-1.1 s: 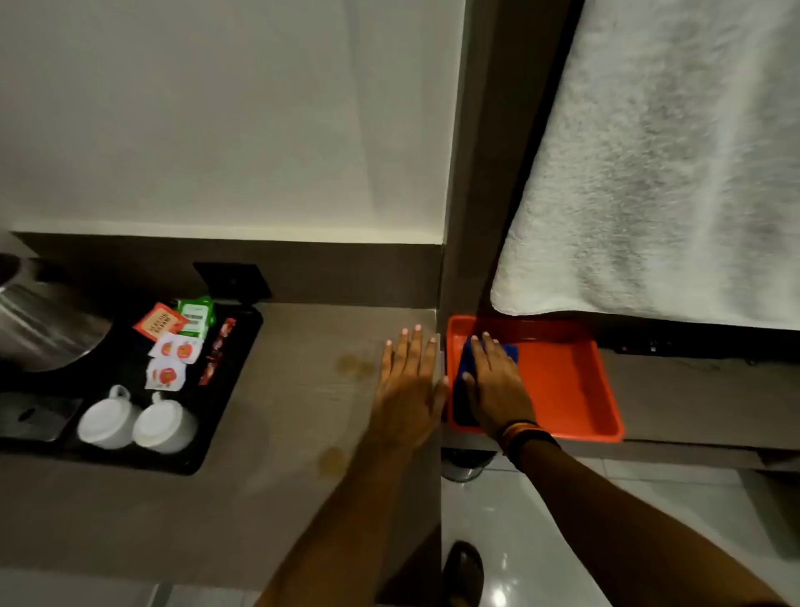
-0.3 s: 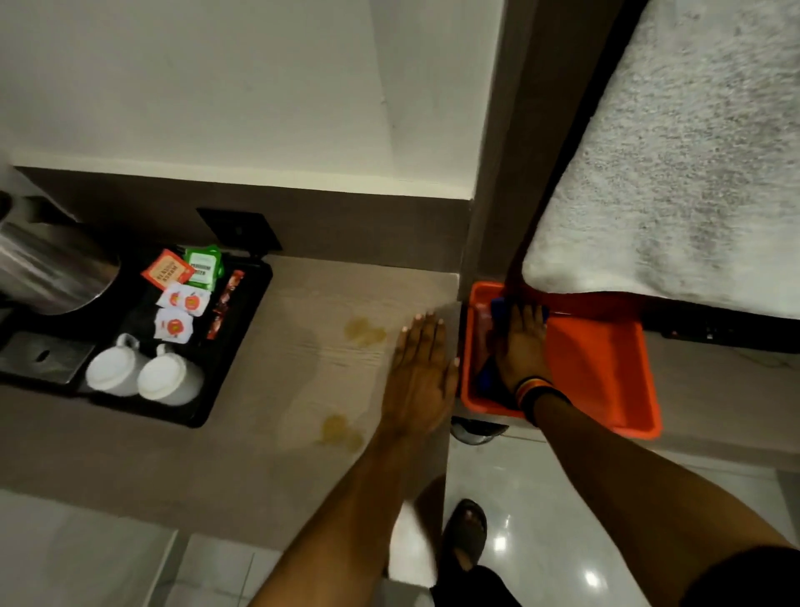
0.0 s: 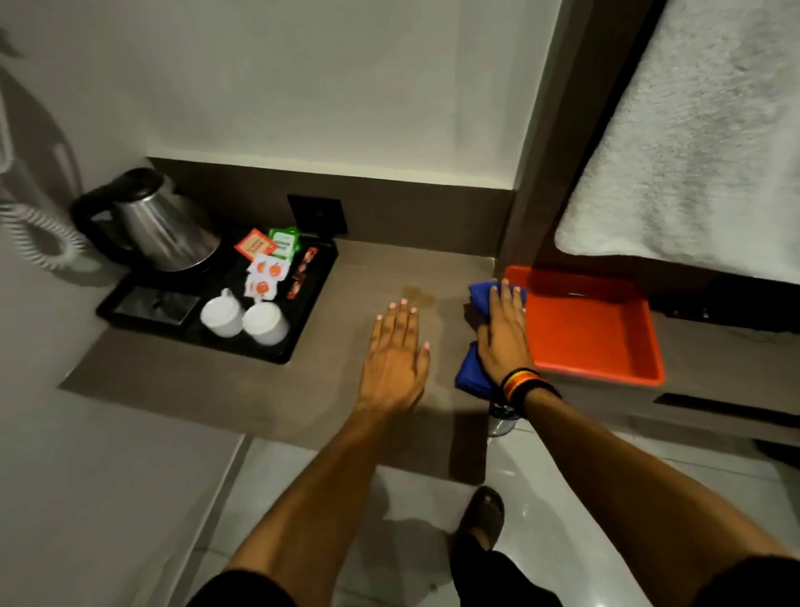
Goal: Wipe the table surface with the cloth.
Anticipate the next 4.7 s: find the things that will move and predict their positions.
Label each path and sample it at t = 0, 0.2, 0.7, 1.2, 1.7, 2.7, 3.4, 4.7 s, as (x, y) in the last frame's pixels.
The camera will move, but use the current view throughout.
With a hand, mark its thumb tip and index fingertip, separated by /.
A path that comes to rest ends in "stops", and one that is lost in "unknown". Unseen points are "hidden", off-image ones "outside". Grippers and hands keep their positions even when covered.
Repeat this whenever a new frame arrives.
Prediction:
blue cloth: (490, 339) (448, 399) (424, 374) (442, 369) (450, 368) (440, 297) (396, 310) (405, 405)
left hand: (426, 342)/(411, 305) (363, 378)/(348, 342) (331, 382)/(316, 352) (329, 372)/(318, 343) (330, 347)/(324, 319) (336, 336)/(331, 310) (333, 338)/(330, 312) (328, 381)/(322, 346)
right hand: (487, 329)/(496, 287) (439, 386)/(453, 344) (396, 368)/(408, 336) (414, 371)/(416, 336) (424, 355)/(436, 326) (419, 290)/(422, 268) (374, 312)/(375, 286) (385, 406)/(372, 375)

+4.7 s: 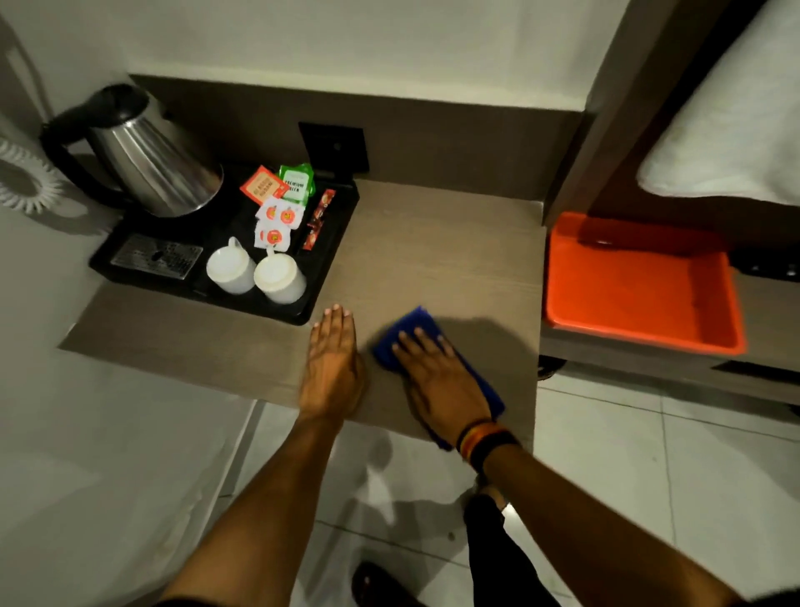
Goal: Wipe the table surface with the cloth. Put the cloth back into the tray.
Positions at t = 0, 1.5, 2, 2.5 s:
blue cloth: (439, 375) (604, 271) (578, 264) (585, 281)
left hand: (350, 348)/(342, 309) (515, 271)/(512, 236) (524, 249)/(517, 217) (510, 266)/(509, 230)
right hand: (416, 377)/(400, 341) (624, 240)/(620, 230) (578, 269)/(590, 263) (600, 303)/(607, 304)

